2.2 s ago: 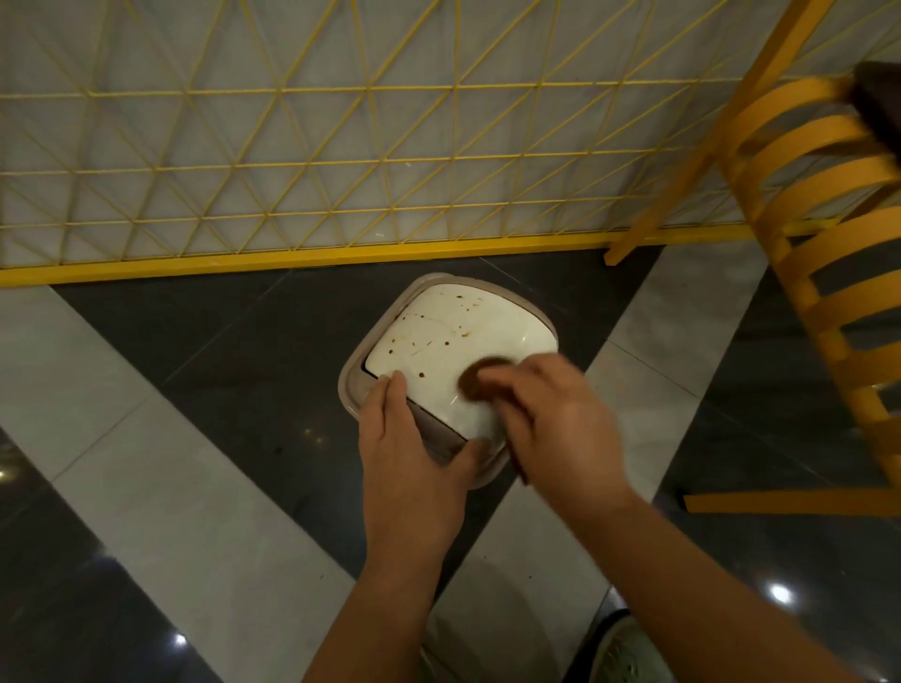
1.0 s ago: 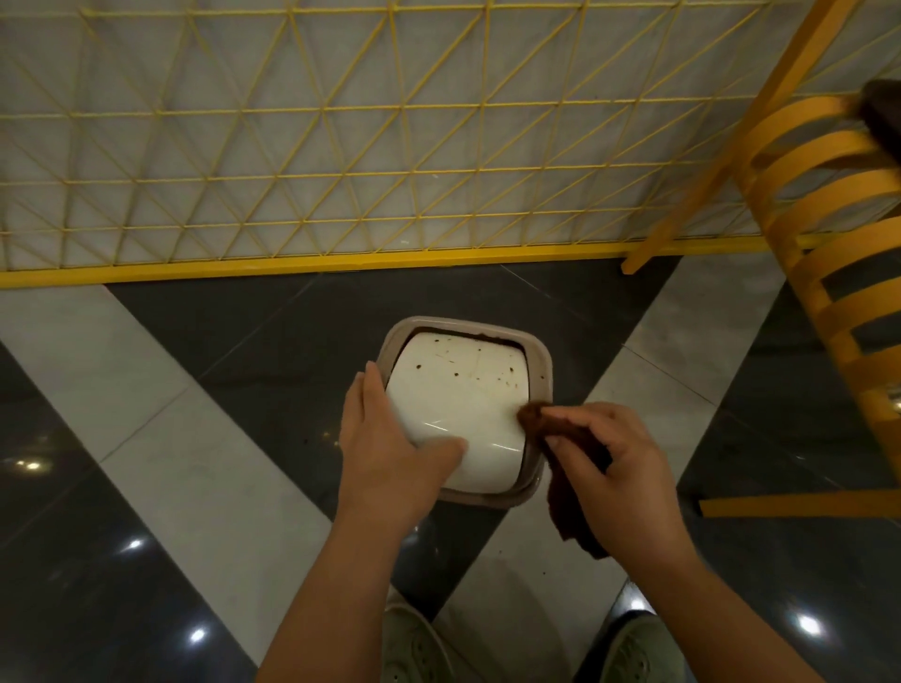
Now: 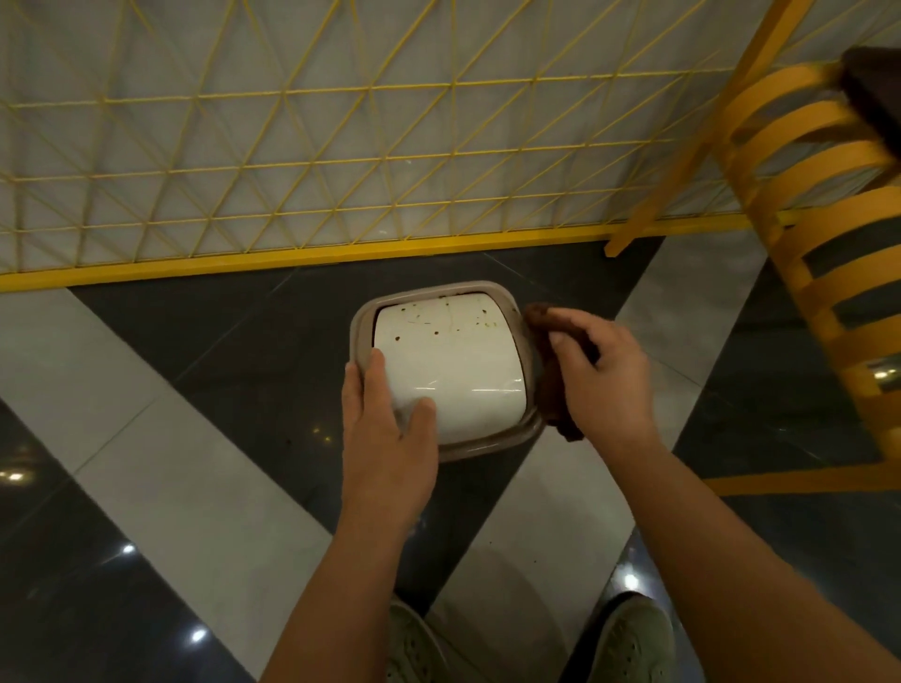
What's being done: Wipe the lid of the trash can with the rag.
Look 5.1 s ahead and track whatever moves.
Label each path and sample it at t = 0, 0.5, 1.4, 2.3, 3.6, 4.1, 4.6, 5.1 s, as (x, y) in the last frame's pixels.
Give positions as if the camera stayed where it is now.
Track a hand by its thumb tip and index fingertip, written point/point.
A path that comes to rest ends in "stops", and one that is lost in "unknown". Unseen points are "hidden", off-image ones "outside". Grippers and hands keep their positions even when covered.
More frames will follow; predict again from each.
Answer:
small beige trash can with white swing lid: (448, 370) (447, 415) (451, 410) (421, 426) stops
dark brown rag: (552, 372) (514, 493) (525, 478) (508, 483) (519, 467) (503, 469) (487, 443) (472, 397)
left hand: (426, 395)/(374, 342) (431, 390)/(380, 344) (431, 389)/(378, 344) (385, 410)/(331, 374) (383, 401)/(345, 357) stops
right hand: (556, 332)/(544, 310) (509, 481)/(504, 450) (522, 455)/(509, 438) (496, 475)/(490, 444) (499, 447)/(493, 432) (498, 460)/(489, 441) (492, 446)/(481, 427) (480, 400)/(472, 386)

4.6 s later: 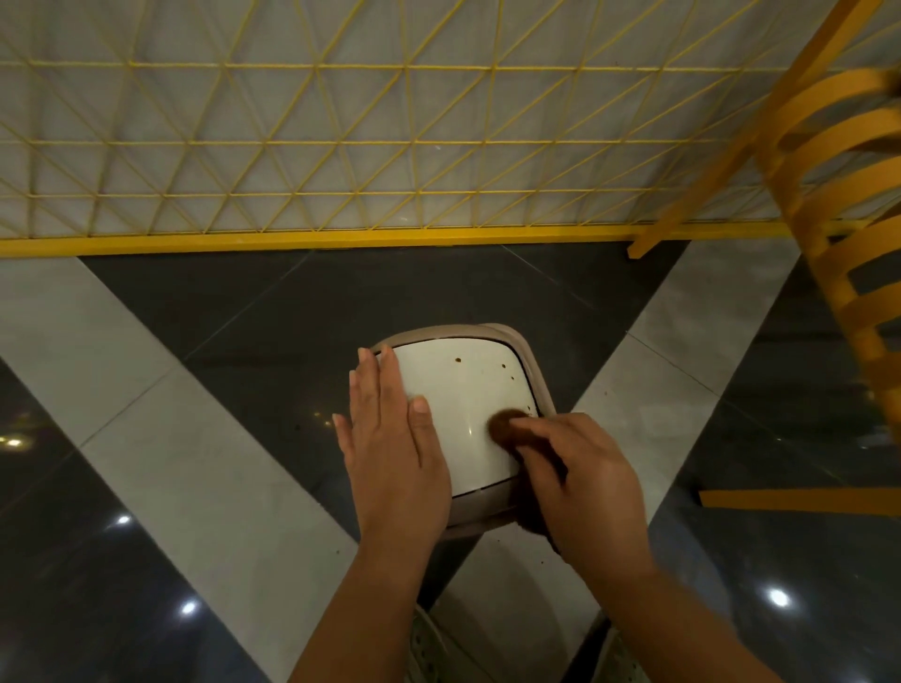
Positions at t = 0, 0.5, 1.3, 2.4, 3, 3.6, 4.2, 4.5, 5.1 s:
small beige trash can with white swing lid: (458, 425) (453, 424) (452, 423) (456, 409) (455, 410) (458, 408) (464, 407) stops
dark brown rag: (517, 445) (503, 396) (558, 529) (584, 470) (557, 440) (525, 455) (555, 436) (548, 502) (560, 457)
left hand: (412, 395)/(377, 345) (411, 395)/(379, 345) (421, 395)/(382, 353) (462, 409)/(372, 336) (465, 431)/(372, 351) (469, 428)/(375, 351) stops
right hand: (522, 448)/(510, 428) (512, 400)/(502, 385) (556, 476)/(545, 454) (588, 423)/(576, 398) (548, 420)/(527, 403) (514, 484)/(498, 443) (558, 437)/(541, 415) (543, 479)/(525, 462) (559, 409)/(541, 397)

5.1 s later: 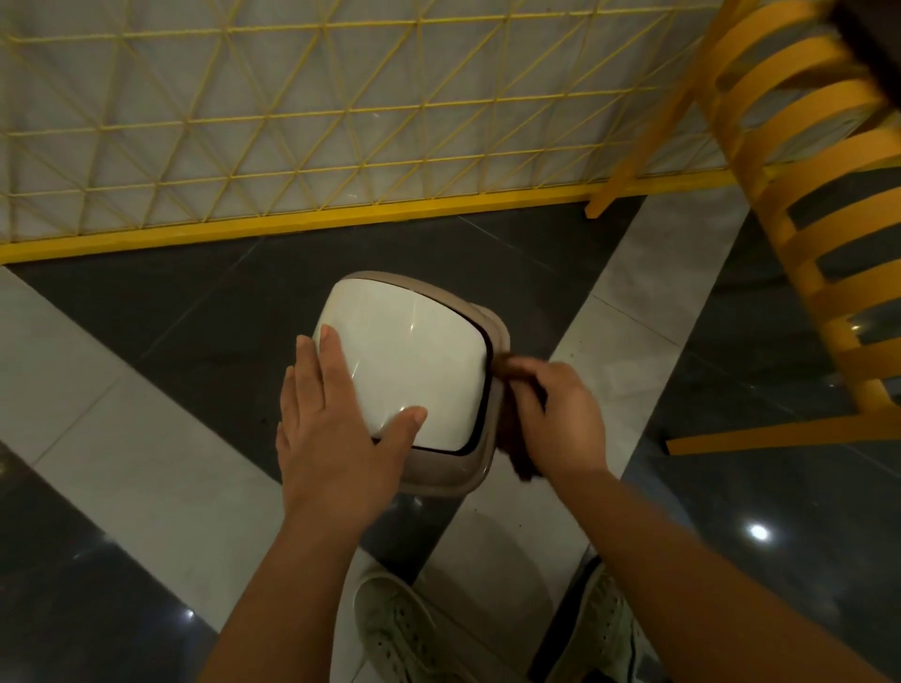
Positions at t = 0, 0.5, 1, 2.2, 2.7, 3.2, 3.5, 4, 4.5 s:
small beige trash can with white swing lid: (410, 377) (409, 376) (410, 374) (435, 345) (436, 340) (433, 338) (428, 342) (426, 335) (421, 334)
dark brown rag: (515, 421) (503, 480) (498, 500) (499, 471) (478, 484) (509, 432) (519, 393) (481, 464) (484, 450)
left hand: (422, 402)/(323, 323) (424, 397)/(322, 323) (425, 396)/(325, 322) (450, 387)/(422, 318) (451, 383)/(423, 316) (458, 380)/(422, 315) (461, 390)/(426, 321) (456, 383)/(420, 315) (460, 377)/(421, 313)
right hand: (511, 374)/(492, 363) (494, 450)/(481, 432) (498, 460)/(484, 447) (499, 419)/(492, 413) (489, 426)/(485, 416) (522, 379)/(518, 370) (541, 347)/(536, 328) (493, 420)/(487, 402) (495, 399)/(491, 395)

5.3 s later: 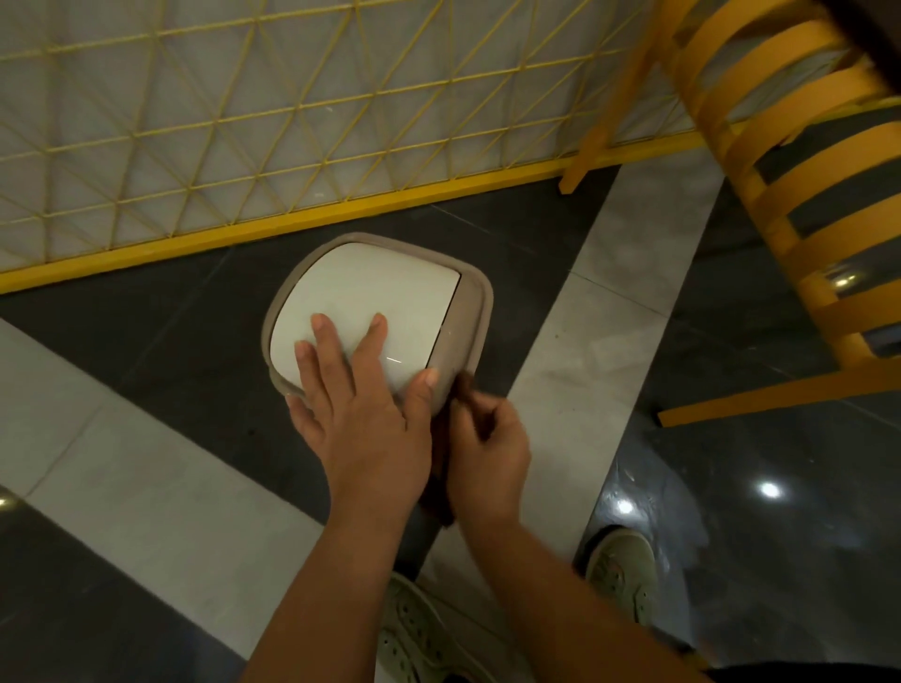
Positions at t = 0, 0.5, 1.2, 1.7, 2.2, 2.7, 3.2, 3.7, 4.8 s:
small beige trash can with white swing lid: (374, 332) (371, 345) (348, 361) (345, 361) (339, 359) (313, 386) stops
dark brown rag: (445, 446) (481, 409) (444, 429) (437, 435) (458, 392) (397, 364) (408, 381) (422, 447) (428, 471)
left hand: (425, 367)/(373, 311) (424, 370)/(380, 314) (415, 377)/(372, 301) (409, 377)/(367, 297) (399, 383)/(367, 302) (360, 376)/(348, 330) stops
right hand: (459, 403)/(456, 399) (496, 360)/(493, 352) (465, 381)/(462, 375) (457, 389)/(456, 383) (468, 342)/(462, 325) (409, 334)/(402, 315) (418, 352)/(412, 335) (430, 400)/(420, 385) (430, 428)/(421, 410)

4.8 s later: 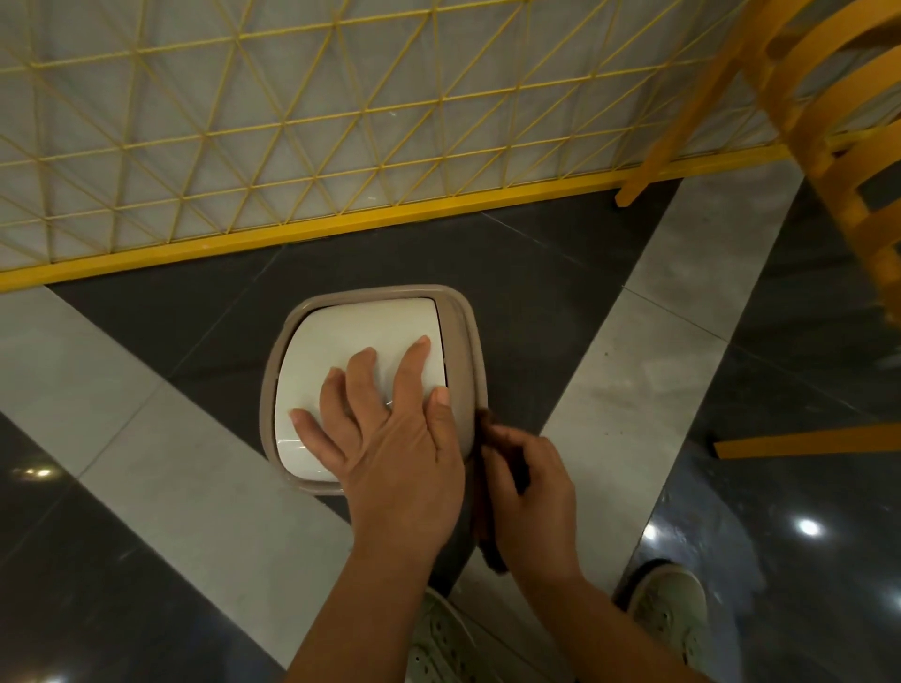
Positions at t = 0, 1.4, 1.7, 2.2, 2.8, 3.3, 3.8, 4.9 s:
small beige trash can with white swing lid: (373, 390) (392, 396) (402, 413) (403, 404) (414, 402) (423, 434) (433, 470) (435, 457)
dark brown rag: (484, 493) (500, 438) (466, 537) (510, 391) (514, 392) (521, 492) (542, 522) (545, 457)
left hand: (429, 393)/(413, 347) (437, 410)/(421, 345) (397, 420)/(329, 357) (437, 406)/(356, 345) (442, 411)/(375, 332) (419, 441)/(341, 323) (443, 408)/(379, 348) (466, 399)/(407, 307)
right hand: (487, 447)/(480, 428) (509, 388)/(518, 381) (497, 486)/(505, 478) (510, 354)/(503, 340) (512, 349)/(511, 339) (534, 437)/(540, 432) (563, 473)/(562, 462) (541, 430)/(552, 414)

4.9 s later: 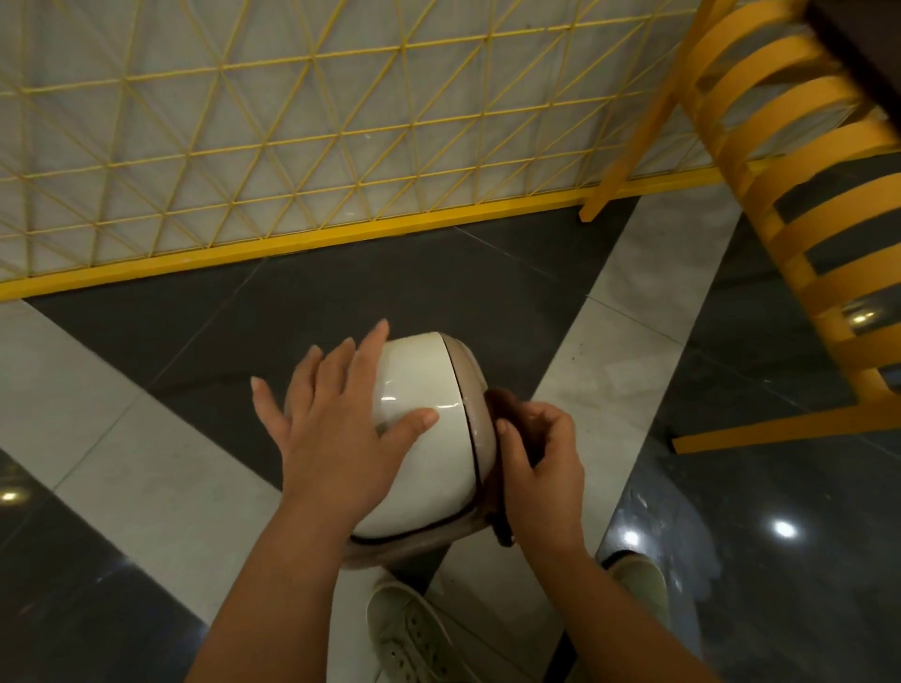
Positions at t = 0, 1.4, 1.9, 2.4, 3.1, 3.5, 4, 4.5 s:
small beige trash can with white swing lid: (401, 446) (385, 449) (382, 449) (396, 409) (393, 367) (391, 370) (390, 373) (396, 366)
dark brown rag: (504, 448) (494, 498) (488, 391) (503, 469) (449, 386) (431, 415) (396, 277) (433, 256)
left hand: (429, 394)/(375, 312) (452, 402)/(400, 342) (450, 397)/(397, 339) (430, 336)/(383, 295) (350, 310)/(361, 270) (354, 311)/(349, 258) (382, 392)/(292, 297) (379, 387)/(295, 295)
right hand: (501, 424)/(510, 408) (501, 452)/(491, 437) (493, 384)/(488, 363) (522, 425)/(513, 407) (451, 408)/(451, 368) (447, 423)/(428, 391) (398, 277)/(391, 249) (431, 238)/(429, 241)

